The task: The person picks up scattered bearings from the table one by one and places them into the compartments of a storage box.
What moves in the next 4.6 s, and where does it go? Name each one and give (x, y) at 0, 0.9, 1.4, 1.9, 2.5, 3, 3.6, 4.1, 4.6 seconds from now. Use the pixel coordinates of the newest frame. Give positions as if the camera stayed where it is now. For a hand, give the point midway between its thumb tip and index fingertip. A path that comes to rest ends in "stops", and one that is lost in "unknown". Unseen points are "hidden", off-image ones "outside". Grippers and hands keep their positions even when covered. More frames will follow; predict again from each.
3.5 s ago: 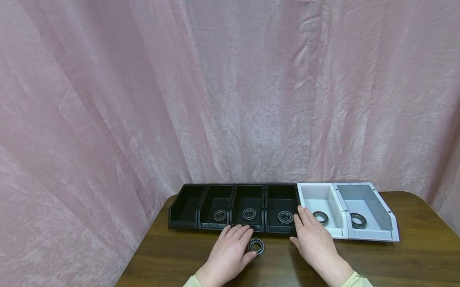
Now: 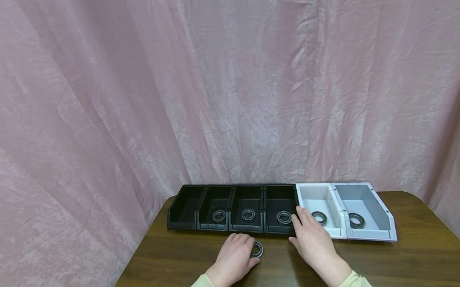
metal ball bearing: (255, 250) (255, 254) (253, 248) (242, 236) (235, 228) (230, 224) (227, 221) (223, 220) (215, 216)
left hand: (255, 251) (253, 255) (251, 247) (241, 235) (234, 226) (229, 223) (226, 221) (222, 221) (213, 217)

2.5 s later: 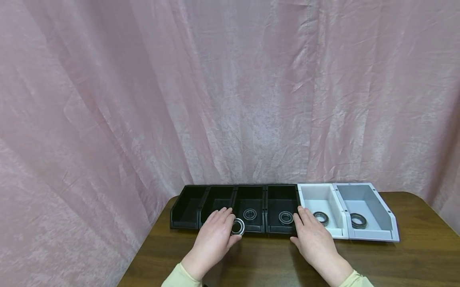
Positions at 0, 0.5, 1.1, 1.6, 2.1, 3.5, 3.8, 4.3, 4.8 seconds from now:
metal ball bearing: (236, 227) (232, 223) (228, 221) (225, 220) (217, 216) (193, 206) (191, 205) stops
left hand: (236, 226) (231, 222) (228, 221) (224, 220) (215, 216) (190, 205) (189, 205) stops

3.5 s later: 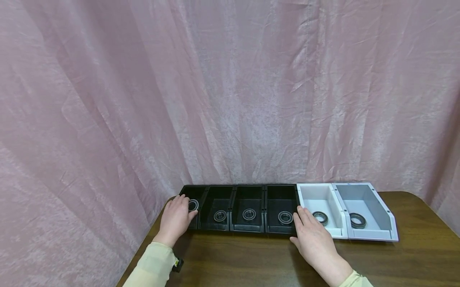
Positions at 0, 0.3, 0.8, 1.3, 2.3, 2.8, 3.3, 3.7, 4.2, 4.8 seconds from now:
left hand: (190, 205) (188, 205) (187, 206) (186, 208) (189, 211) (190, 213) (191, 214) (191, 215) stops

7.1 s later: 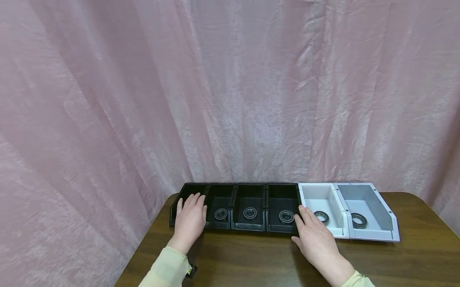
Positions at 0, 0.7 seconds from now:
left hand: (204, 201) (238, 214)

